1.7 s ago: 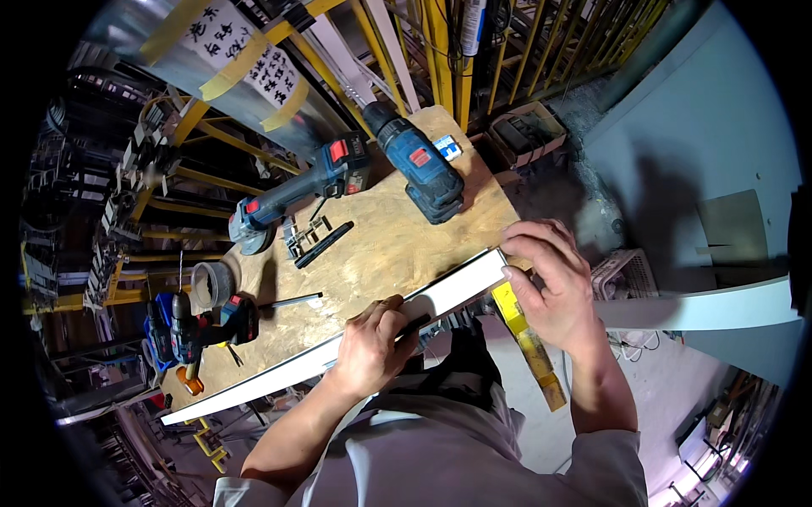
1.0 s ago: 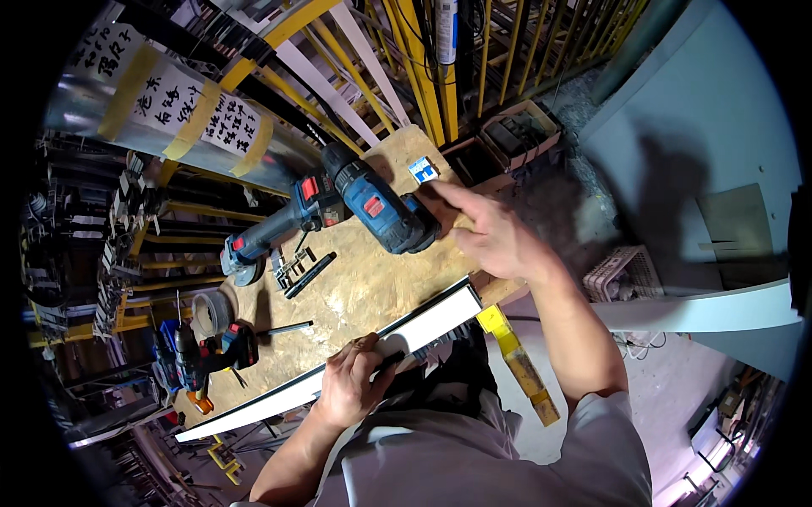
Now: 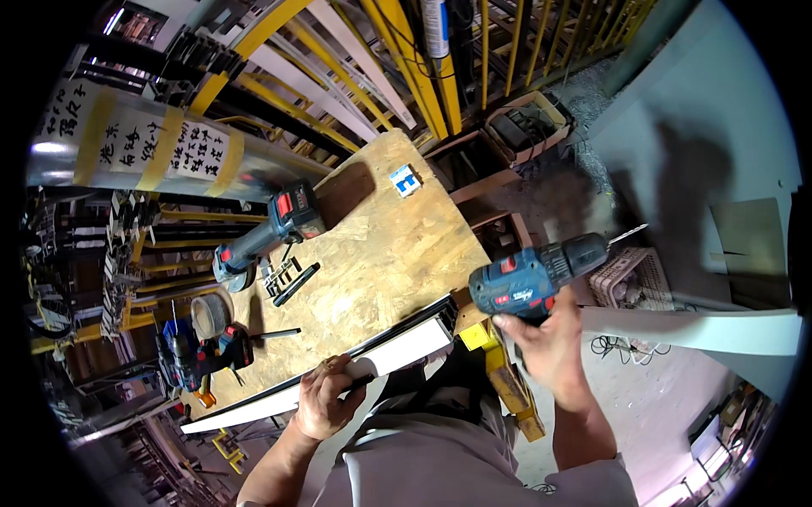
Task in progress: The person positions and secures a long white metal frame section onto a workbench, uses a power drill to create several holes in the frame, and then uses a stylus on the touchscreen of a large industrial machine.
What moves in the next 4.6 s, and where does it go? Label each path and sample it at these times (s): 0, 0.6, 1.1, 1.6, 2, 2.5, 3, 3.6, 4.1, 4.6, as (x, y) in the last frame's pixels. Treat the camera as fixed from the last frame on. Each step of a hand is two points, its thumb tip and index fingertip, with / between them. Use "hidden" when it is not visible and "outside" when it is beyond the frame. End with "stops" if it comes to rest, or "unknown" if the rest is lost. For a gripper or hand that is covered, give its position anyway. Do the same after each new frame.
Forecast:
blue cordless drill: (530, 276) (496, 287) (495, 287) (550, 356) outside (362, 476) (358, 468) (348, 463) (339, 451) (338, 461)
long white metal frame section: (320, 379) (323, 385) (323, 385) (322, 384) (333, 385) (336, 392) (339, 389) (339, 388) (334, 388) (329, 389)
left hand: (361, 386)/(348, 381) (365, 388)/(351, 381) (369, 388)/(354, 379) (374, 385)/(359, 375) (385, 385)/(365, 377) stops
right hand: (496, 316)/(529, 271) (479, 328)/(508, 280) (484, 327)/(506, 287) (519, 391)/(555, 343) outside/(483, 472) (371, 499)/(399, 448) (375, 504)/(383, 438) (368, 503)/(369, 432) (358, 496)/(359, 412) (358, 505)/(356, 422)

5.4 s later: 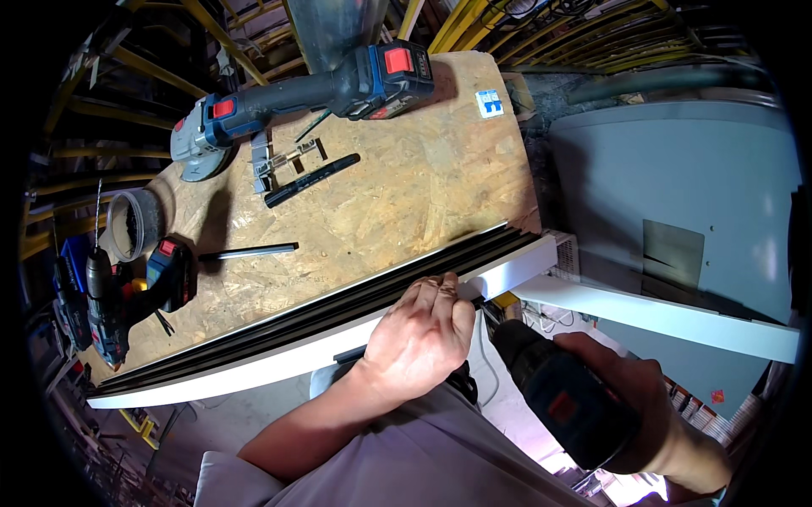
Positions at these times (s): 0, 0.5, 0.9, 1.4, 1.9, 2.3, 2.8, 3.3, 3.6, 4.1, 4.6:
blue cordless drill: (562, 393) (558, 392) (565, 430) (503, 468) (488, 468) (462, 504) (514, 443) (543, 368) (575, 350) (580, 292) (540, 251)
long white metal frame section: (326, 332) (323, 333) (306, 320) (300, 310) (300, 310) (300, 310) (300, 310) (300, 310) (337, 318) (311, 313) (312, 321)
short black strip: (409, 331) (407, 331) (432, 342) (431, 371) (430, 396) (397, 361) (338, 291) (325, 231) (321, 239) stops
left hand: (451, 320)/(446, 309) (452, 315)/(446, 310) (458, 344)/(453, 336) (445, 384)/(433, 380) (444, 412)/(439, 403) (420, 398)/(414, 389) (352, 316)/(346, 307) (337, 245)/(337, 217) (467, 281)/(461, 225) (421, 321)/(404, 258) (399, 334)/(392, 289)
right hand: (559, 438)/(559, 340) (560, 430)/(561, 337) (559, 467)/(573, 395) (519, 478)/(523, 442) (507, 482)/(515, 450) outside/(493, 489) (493, 462)/(535, 424) (527, 388)/(555, 349) (554, 368)/(580, 328) (563, 317)/(589, 266) (532, 279)/(555, 219)

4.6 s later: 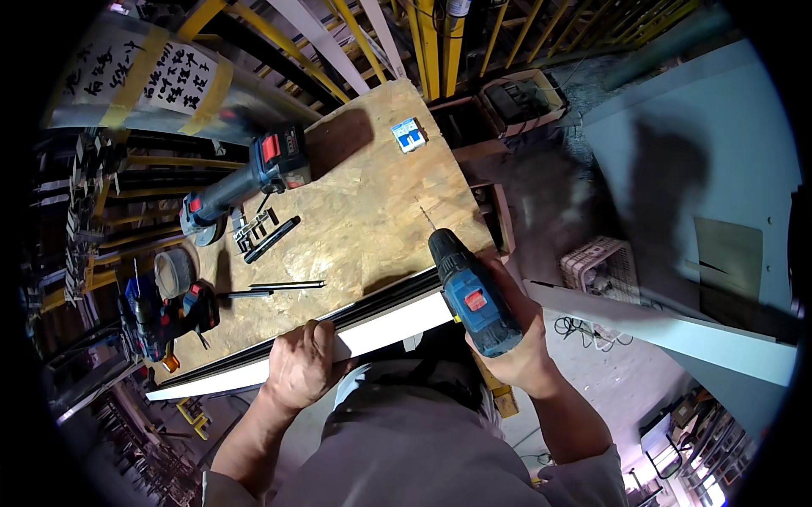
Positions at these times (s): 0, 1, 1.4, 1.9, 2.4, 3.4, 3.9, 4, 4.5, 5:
blue cordless drill: (473, 294) (515, 328) (452, 474) (406, 470) (396, 464) (362, 451) (350, 443) (350, 442) (355, 446) (350, 440)
long white metal frame section: (311, 345) (309, 349) (319, 352) (328, 361) (333, 367) (348, 376) stops
left hand: (344, 365)/(327, 328) (363, 362)/(336, 331) (372, 357)/(347, 337) (375, 359)/(347, 330) (374, 364)/(348, 331) (359, 355)/(345, 339) (370, 362)/(346, 337) (377, 365)/(347, 337) (362, 358)/(345, 339) (376, 364)/(347, 339)
right hand: (471, 325)/(488, 256) (495, 359)/(526, 289) (460, 487)/(468, 437) (390, 504)/(422, 432) (391, 496)/(408, 427) (350, 497)/(370, 440) (347, 505)/(351, 420) (345, 505)/(352, 420) (333, 464)/(381, 460) outside/(337, 406)

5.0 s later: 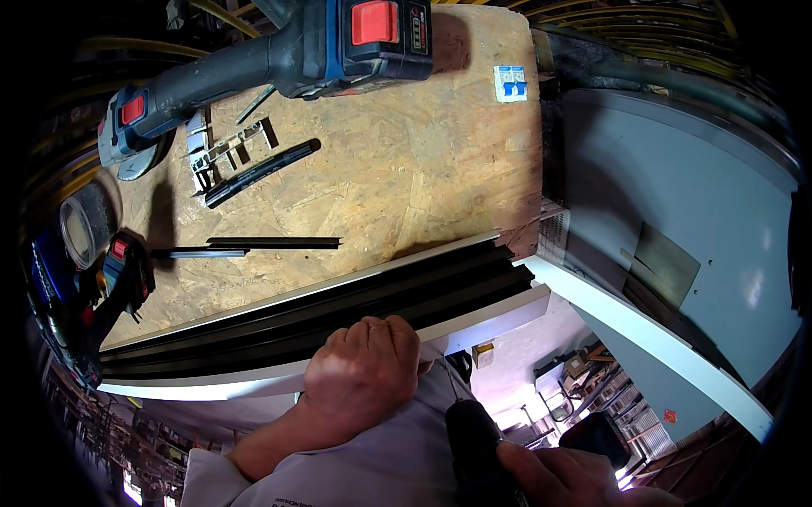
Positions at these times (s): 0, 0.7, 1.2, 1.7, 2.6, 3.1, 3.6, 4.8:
blue cordless drill: (480, 460) (480, 458) (487, 482) (561, 266) (534, 262) (535, 257) (584, 361) (493, 461)
long white metal frame section: (325, 338) (326, 339) (308, 348) (317, 350) (319, 348) (320, 348) (308, 357) (309, 352)
left hand: (435, 355)/(385, 324) (432, 358)/(387, 330) (412, 346)/(390, 320) (386, 339)/(391, 300) (371, 338)/(369, 301) (386, 337)/(374, 313) (412, 345)/(389, 313) (419, 347)/(395, 323)
right hand: (505, 503)/(508, 445) (514, 495)/(497, 449) outside/(531, 458) (540, 291)/(583, 242) (516, 288)/(557, 230) (520, 284)/(556, 227) (561, 377)/(597, 326) (487, 486)/(508, 429)

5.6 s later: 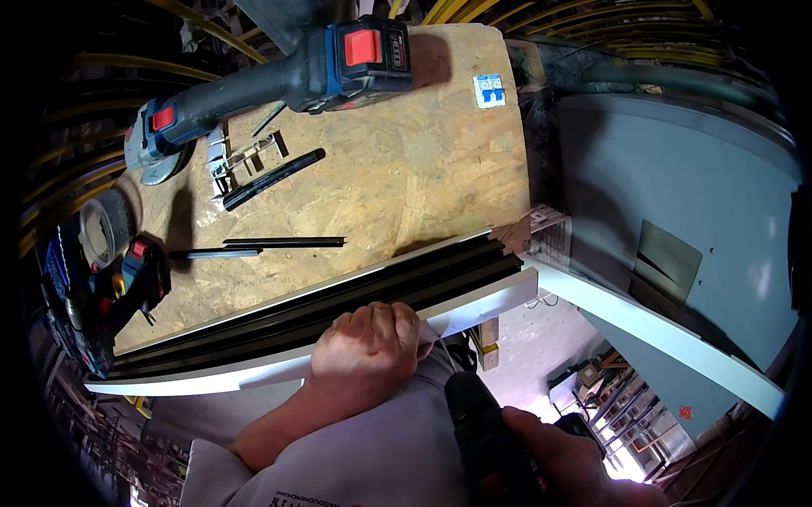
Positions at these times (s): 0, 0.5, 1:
blue cordless drill: (487, 444) (489, 443) (585, 303)
left hand: (420, 337)/(394, 313) (420, 338)/(398, 311) (397, 332)/(387, 302)
right hand: (498, 481)/(506, 413) (507, 480)/(515, 407) (559, 336)/(600, 271)

